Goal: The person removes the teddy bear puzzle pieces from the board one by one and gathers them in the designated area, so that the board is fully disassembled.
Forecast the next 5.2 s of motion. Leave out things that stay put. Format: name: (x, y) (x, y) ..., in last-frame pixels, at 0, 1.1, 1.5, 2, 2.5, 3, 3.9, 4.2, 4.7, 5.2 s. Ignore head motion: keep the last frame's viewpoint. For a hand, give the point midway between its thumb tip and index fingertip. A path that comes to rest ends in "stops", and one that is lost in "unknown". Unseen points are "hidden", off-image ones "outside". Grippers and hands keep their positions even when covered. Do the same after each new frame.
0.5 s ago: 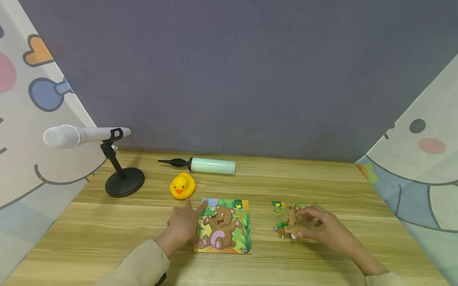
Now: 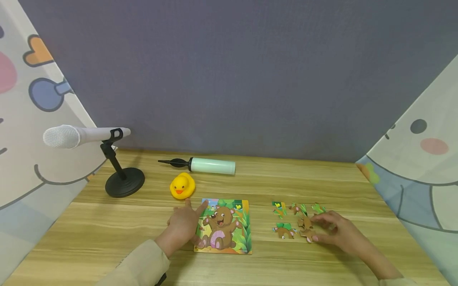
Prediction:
pink belly and brown foot puzzle piece: (224, 241) (224, 241) (224, 241) (224, 241) (224, 241) (224, 241) (225, 238) (226, 235) (232, 230) (245, 226)
right hand: (315, 235) (316, 239) (314, 234) (280, 228) (245, 235) (227, 245) (227, 242) (230, 242) (235, 236) (248, 231)

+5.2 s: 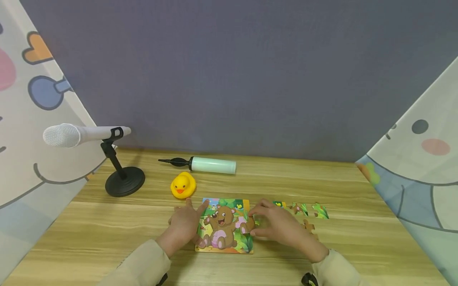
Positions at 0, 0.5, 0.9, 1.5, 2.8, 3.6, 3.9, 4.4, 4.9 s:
pink belly and brown foot puzzle piece: (246, 226) (271, 223) (297, 224) (324, 227) (327, 231) stops
right hand: (250, 230) (275, 228) (302, 229) (333, 234) (323, 229) (251, 222) (230, 221) (214, 221) (215, 222)

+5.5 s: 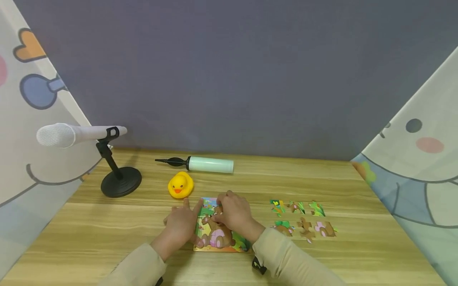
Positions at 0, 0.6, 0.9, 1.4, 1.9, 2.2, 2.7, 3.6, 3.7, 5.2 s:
blue sky corner puzzle piece: (210, 206) (209, 207) (211, 208) (234, 214) (265, 227) (280, 240) (286, 250) (287, 250) (287, 253) hidden
right hand: (214, 217) (213, 217) (215, 217) (237, 220) (271, 232) (287, 246) (293, 257) (284, 245) (276, 240) (212, 228)

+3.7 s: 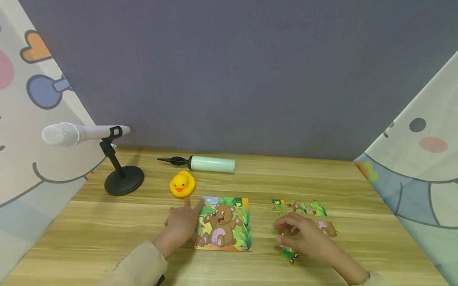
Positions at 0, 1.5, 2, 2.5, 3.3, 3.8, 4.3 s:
bear face and paw puzzle piece: (210, 220) (210, 220) (210, 220) (211, 218) (222, 215) stops
right hand: (276, 239) (213, 227) (211, 223) (210, 224) (223, 221) stops

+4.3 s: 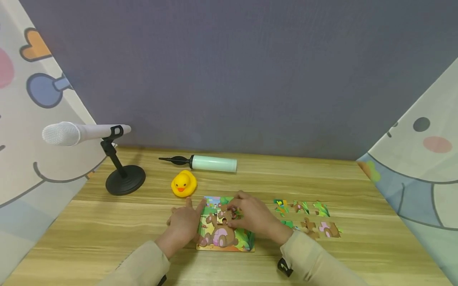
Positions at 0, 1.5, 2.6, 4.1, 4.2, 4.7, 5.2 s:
bear face and paw puzzle piece: (226, 216) (291, 231) (318, 254) stops
right hand: (226, 221) (298, 236) (325, 264) (228, 240) (223, 240) (214, 247) (214, 247)

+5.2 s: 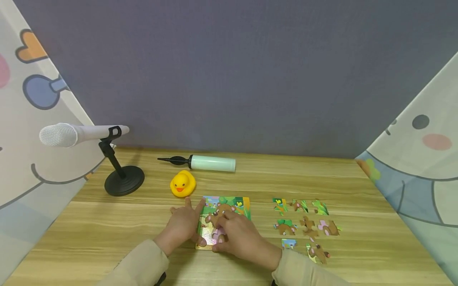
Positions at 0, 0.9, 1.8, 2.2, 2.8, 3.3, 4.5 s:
yellow corner puzzle piece with foot: (209, 235) (218, 229) (225, 225) (229, 226) (251, 226) (284, 230) (340, 249)
right hand: (213, 247) (223, 237) (227, 235) (231, 232) (255, 233) (291, 237) (352, 259)

